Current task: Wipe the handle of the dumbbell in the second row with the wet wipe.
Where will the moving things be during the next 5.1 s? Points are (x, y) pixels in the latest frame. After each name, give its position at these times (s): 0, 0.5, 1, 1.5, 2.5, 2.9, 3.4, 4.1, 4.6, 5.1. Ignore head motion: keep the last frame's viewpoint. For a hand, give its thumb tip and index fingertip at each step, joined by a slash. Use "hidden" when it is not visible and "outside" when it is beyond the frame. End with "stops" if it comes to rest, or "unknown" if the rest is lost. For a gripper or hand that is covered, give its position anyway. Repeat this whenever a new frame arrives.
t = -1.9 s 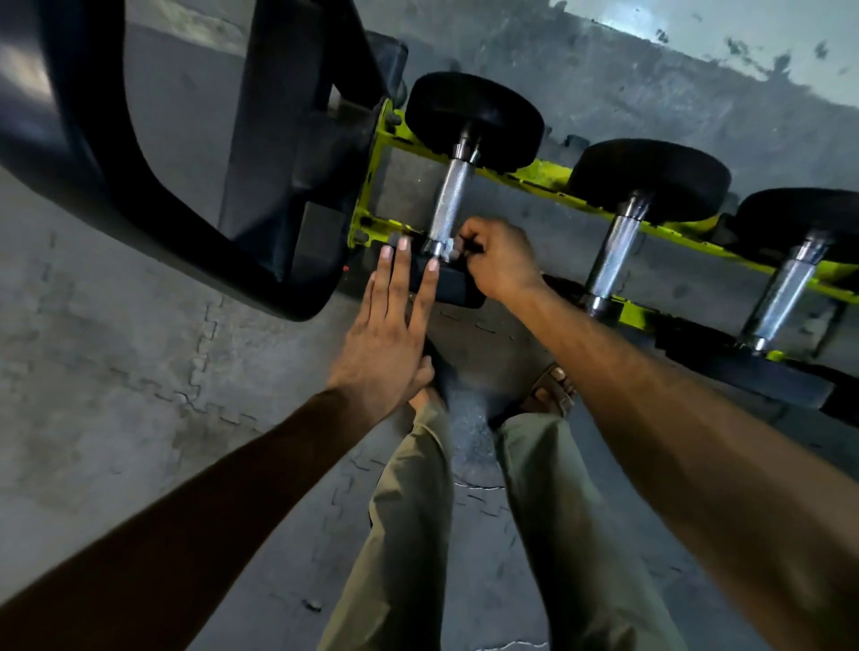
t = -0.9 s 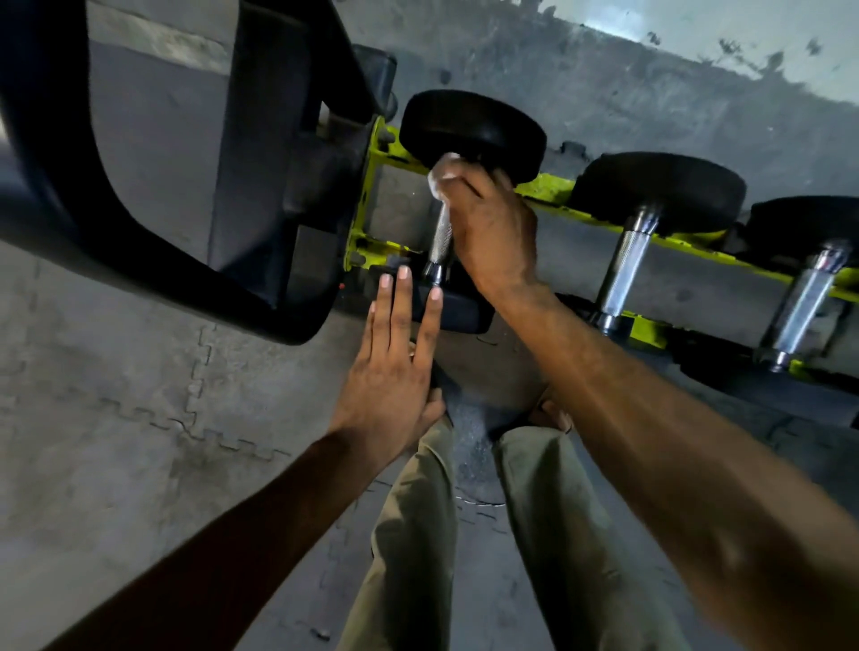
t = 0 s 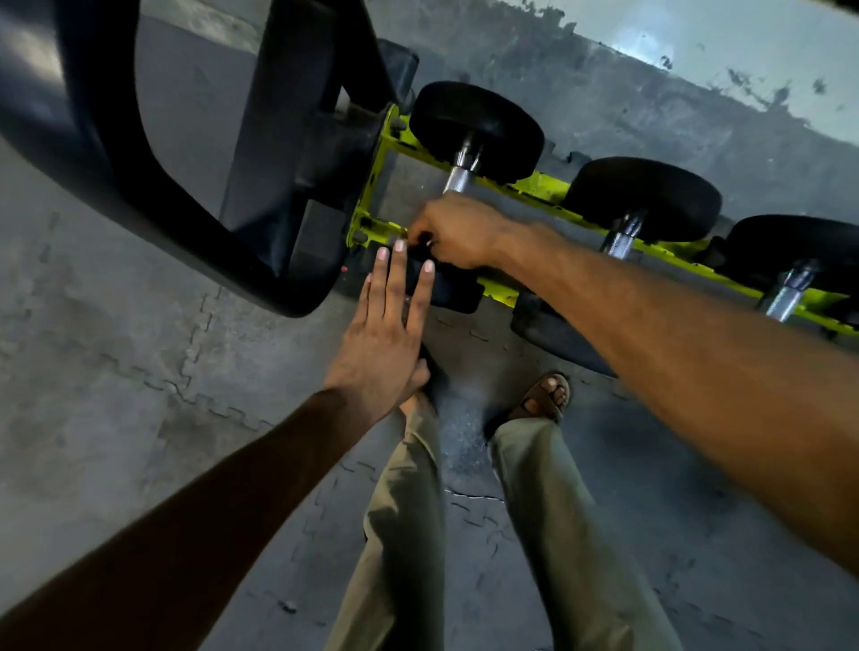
white wet wipe: (450, 218) (454, 245) (444, 192) (431, 192) (582, 302) (583, 305) (585, 309) (603, 269) (617, 240) hidden
left hand: (431, 357)/(416, 262) (434, 364)/(413, 263) (424, 362)/(417, 262) (423, 360)/(413, 262) (564, 421)/(595, 327) (578, 430)/(594, 328) (571, 425)/(597, 328) (567, 425)/(592, 333) (566, 429)/(588, 334) (574, 428)/(590, 332)
right hand: (441, 244)/(425, 253) (450, 248)/(453, 240) (461, 200)/(458, 188) (461, 211)/(435, 205) (607, 320)/(588, 315) (600, 308)/(601, 308) (602, 320)/(590, 311) (622, 247)/(615, 241) (624, 246)/(623, 235) (578, 283)/(570, 274)

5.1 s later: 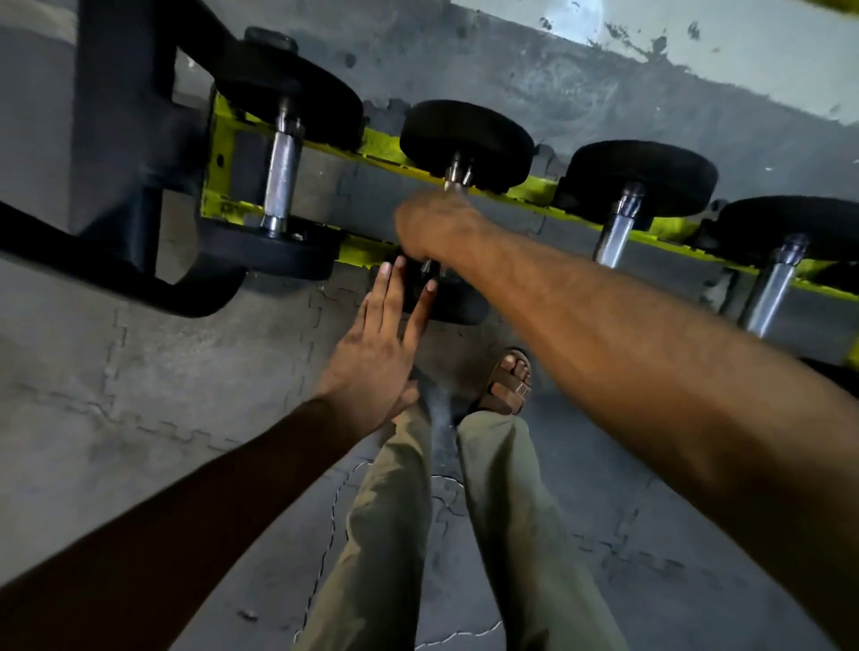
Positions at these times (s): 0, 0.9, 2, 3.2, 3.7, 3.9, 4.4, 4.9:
white wet wipe: hidden hidden (454, 262) (447, 182) (432, 223) (425, 239) hidden hidden
right hand: (417, 233)/(416, 228) (427, 262)/(435, 267) (450, 264)/(450, 265) (459, 207)/(444, 178) (421, 257)/(425, 262) (434, 234)/(431, 235) (431, 260)/(426, 266) (429, 254)/(424, 265)

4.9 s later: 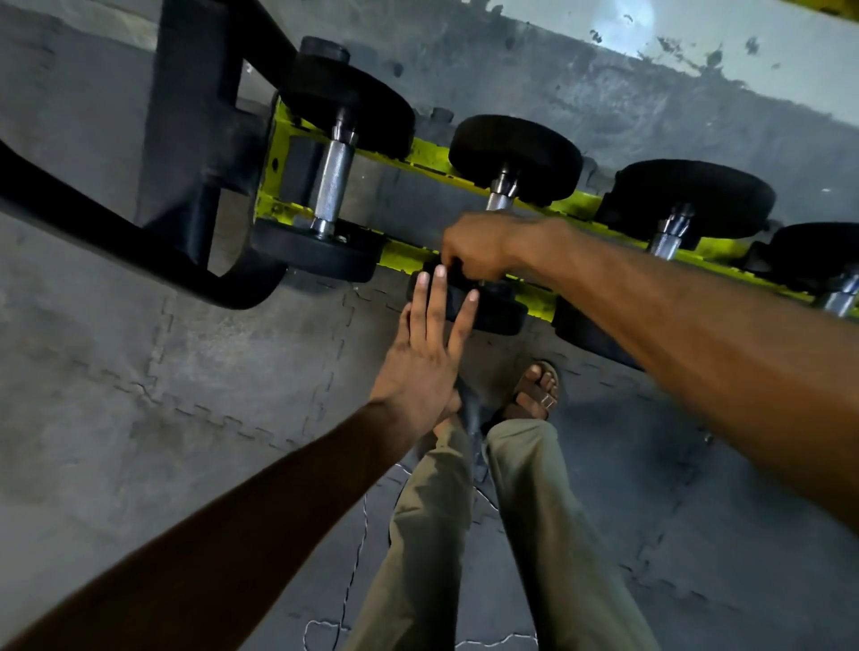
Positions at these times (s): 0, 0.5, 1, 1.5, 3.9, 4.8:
white wet wipe: hidden hidden (488, 242) (507, 208) hidden (482, 186)
right hand: (471, 264)/(465, 274) (470, 265)/(466, 274) (499, 246)/(488, 239) (512, 196)/(520, 207) (470, 270)/(465, 274) (513, 196)/(492, 188)

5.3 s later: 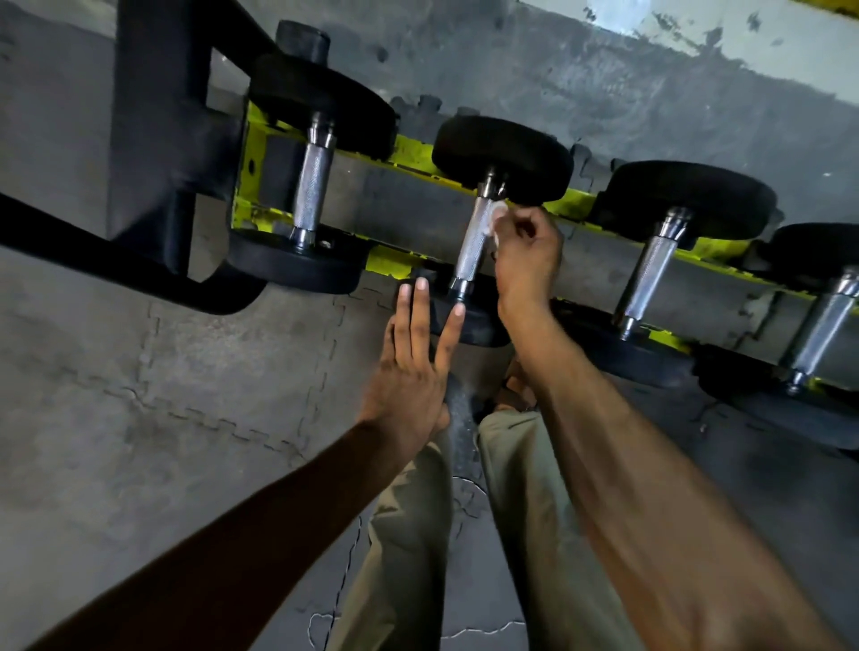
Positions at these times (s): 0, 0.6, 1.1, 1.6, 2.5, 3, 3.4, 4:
white wet wipe: (495, 219) hidden hidden hidden (487, 263) (470, 212) (483, 219) hidden
right hand: (502, 211)/(501, 221) (454, 258)/(453, 253) (446, 271)/(447, 274) (449, 279)/(454, 279) (485, 268)/(479, 261) (498, 215)/(474, 201) (484, 222)/(488, 221) (456, 251)/(465, 255)

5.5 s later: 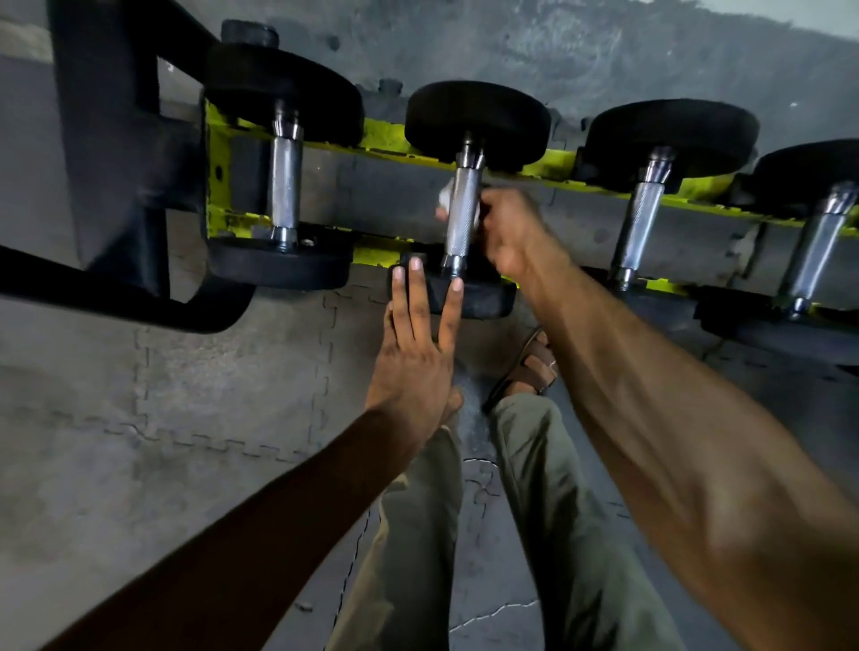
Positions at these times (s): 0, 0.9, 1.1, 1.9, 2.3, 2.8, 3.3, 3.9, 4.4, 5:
white wet wipe: (448, 199) (438, 225) (437, 259) (560, 267) (621, 272) (614, 230) (611, 172) (628, 198) hidden hidden
left hand: (475, 383)/(443, 279) (468, 379)/(440, 276) (466, 376)/(446, 272) (626, 397)/(647, 289) (630, 381)/(649, 285) (638, 381)/(654, 287) (631, 385)/(655, 283) (621, 393)/(649, 289) (622, 371)/(654, 288) (620, 395)/(641, 288)
right hand: (475, 207)/(447, 199) (451, 227)/(443, 218) (441, 250)/(433, 254) (626, 274)/(619, 271) (645, 275)/(627, 278) (643, 236)/(627, 230) (656, 181)/(631, 172) (650, 228)/(627, 206) (604, 270)/(626, 269) (617, 278)/(619, 277)

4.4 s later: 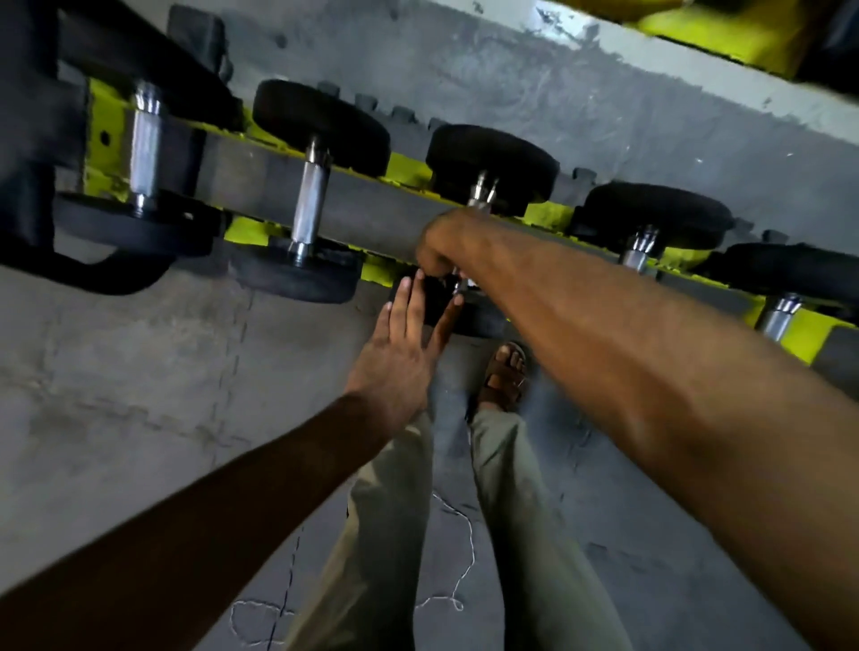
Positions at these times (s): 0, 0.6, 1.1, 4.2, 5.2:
white wet wipe: hidden hidden hidden (450, 241) (473, 231)
left hand: (435, 366)/(446, 289) (437, 389)/(441, 288) (447, 377)/(440, 286) (440, 385)/(439, 288) (453, 380)/(439, 289)
right hand: (432, 272)/(444, 271) (439, 280)/(444, 280) (448, 275)/(451, 278) (455, 231)/(459, 229) (485, 232)/(478, 229)

